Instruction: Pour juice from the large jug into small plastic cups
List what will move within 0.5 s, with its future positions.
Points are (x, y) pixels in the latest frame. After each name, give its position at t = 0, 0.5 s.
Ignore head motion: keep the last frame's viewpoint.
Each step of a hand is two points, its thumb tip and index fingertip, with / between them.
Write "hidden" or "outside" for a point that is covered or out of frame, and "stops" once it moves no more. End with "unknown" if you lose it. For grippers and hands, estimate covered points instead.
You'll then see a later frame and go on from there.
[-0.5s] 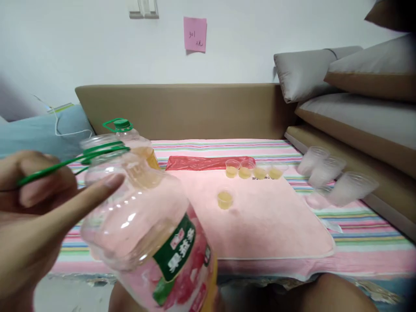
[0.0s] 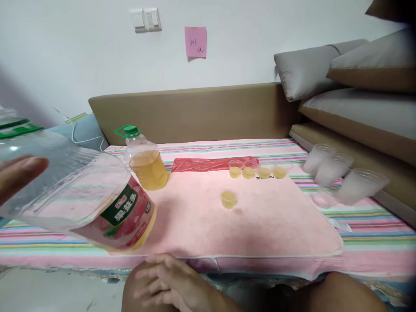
right hand: (161, 270)/(145, 261) (245, 286)/(223, 273)

